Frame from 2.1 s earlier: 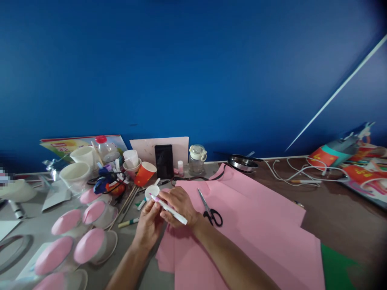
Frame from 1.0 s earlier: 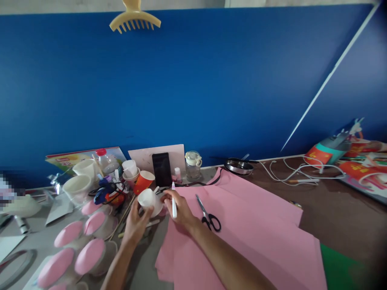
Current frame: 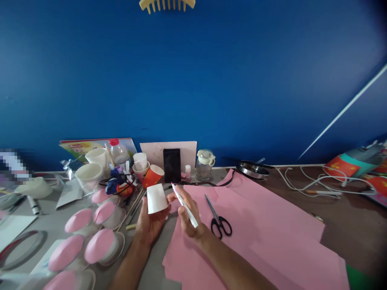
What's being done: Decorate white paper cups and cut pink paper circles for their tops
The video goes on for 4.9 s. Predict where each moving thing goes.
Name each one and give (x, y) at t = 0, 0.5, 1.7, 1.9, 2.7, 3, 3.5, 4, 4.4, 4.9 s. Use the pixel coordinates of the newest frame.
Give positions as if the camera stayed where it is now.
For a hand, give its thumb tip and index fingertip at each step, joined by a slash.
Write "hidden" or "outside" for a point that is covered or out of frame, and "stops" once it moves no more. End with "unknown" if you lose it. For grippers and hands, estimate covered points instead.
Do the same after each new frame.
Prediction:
white marker with pink tip: (186, 206) (178, 222) (177, 222) (177, 224) (179, 223) (179, 222) (179, 222) (180, 220) (181, 220) (183, 216)
right hand: (181, 209)/(175, 188) (166, 216)/(162, 213) (165, 216)/(161, 213) (164, 217)/(160, 216) (165, 216)/(162, 215) (165, 215)/(163, 214) (166, 215)/(163, 215) (168, 212)/(165, 213) (168, 212)/(165, 214) (171, 208)/(168, 211)

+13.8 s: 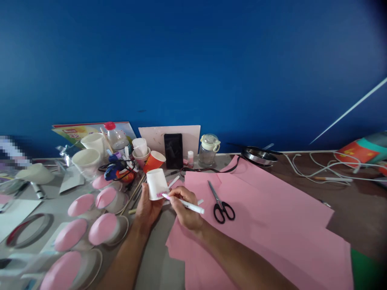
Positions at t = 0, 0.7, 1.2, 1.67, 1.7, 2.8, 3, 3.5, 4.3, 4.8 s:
white paper cup: (157, 184) (156, 184) (155, 183) (158, 184) (158, 184) (168, 188) (169, 190) (170, 192) (170, 190) (163, 186)
white marker with pink tip: (184, 203) (185, 204) (188, 195) (182, 195) (182, 195) (189, 187) stops
left hand: (145, 182)/(157, 177) (144, 181)/(157, 176) (141, 181)/(157, 177) (147, 184)/(161, 176) (148, 184)/(162, 176) (157, 187)/(169, 182) (161, 191)/(169, 182) (165, 196)/(172, 184) (164, 191)/(170, 179) (155, 185)/(163, 178)
right hand: (171, 197)/(168, 199) (172, 196)/(169, 199) (177, 186)/(175, 178) (173, 192)/(171, 179) (174, 192)/(171, 179) (178, 184)/(182, 169) (177, 186)/(181, 169) (176, 187)/(180, 171) (177, 185)/(180, 171) (183, 181)/(184, 168)

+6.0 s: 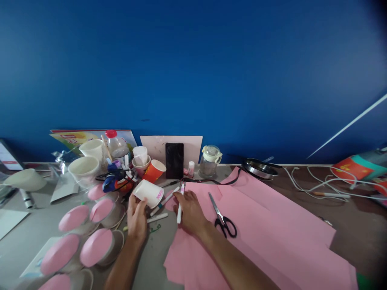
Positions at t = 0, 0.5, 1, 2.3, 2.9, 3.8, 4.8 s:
white marker with pink tip: (180, 205) (182, 204) (183, 201) (183, 201) (205, 193) (208, 194) (194, 199)
small white marker cap: hidden hidden hidden hidden (197, 220) (178, 211) (169, 202)
left hand: (146, 196)/(142, 187) (148, 197)/(145, 187) (147, 196)/(143, 187) (152, 200)/(145, 187) (170, 211)/(177, 206) (180, 211)/(182, 211) (166, 199)/(170, 203)
right hand: (177, 206)/(172, 196) (179, 204)/(173, 194) (182, 205)/(178, 185) (181, 204)/(177, 188) (198, 186)/(200, 179) (200, 184)/(198, 178) (187, 191)/(183, 200)

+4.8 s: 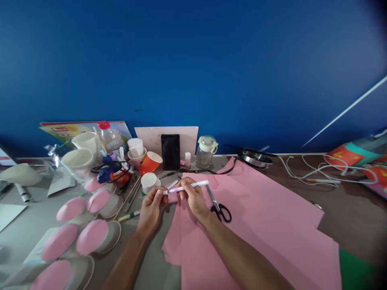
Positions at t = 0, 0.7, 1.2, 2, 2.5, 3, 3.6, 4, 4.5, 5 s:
small white marker cap: (165, 192) (168, 194) (169, 197) (170, 179) (170, 179) (170, 179) (170, 179) (170, 179) hidden hidden
left hand: (162, 189)/(166, 192) (164, 190)/(170, 195) (165, 193)/(170, 199) (168, 200)/(168, 189) (150, 194)/(152, 188) (147, 192)/(147, 188) (147, 198)/(147, 194) (149, 200)/(152, 197) (158, 199)/(160, 190) (168, 201)/(168, 199)
right hand: (182, 180)/(179, 189) (177, 185)/(172, 191) (177, 188)/(173, 195) (180, 182)/(180, 185) (184, 181)/(181, 179) (170, 205)/(168, 202) (176, 185)/(172, 189) (171, 202)/(170, 207) (177, 182)/(178, 189) (180, 175)/(179, 172)

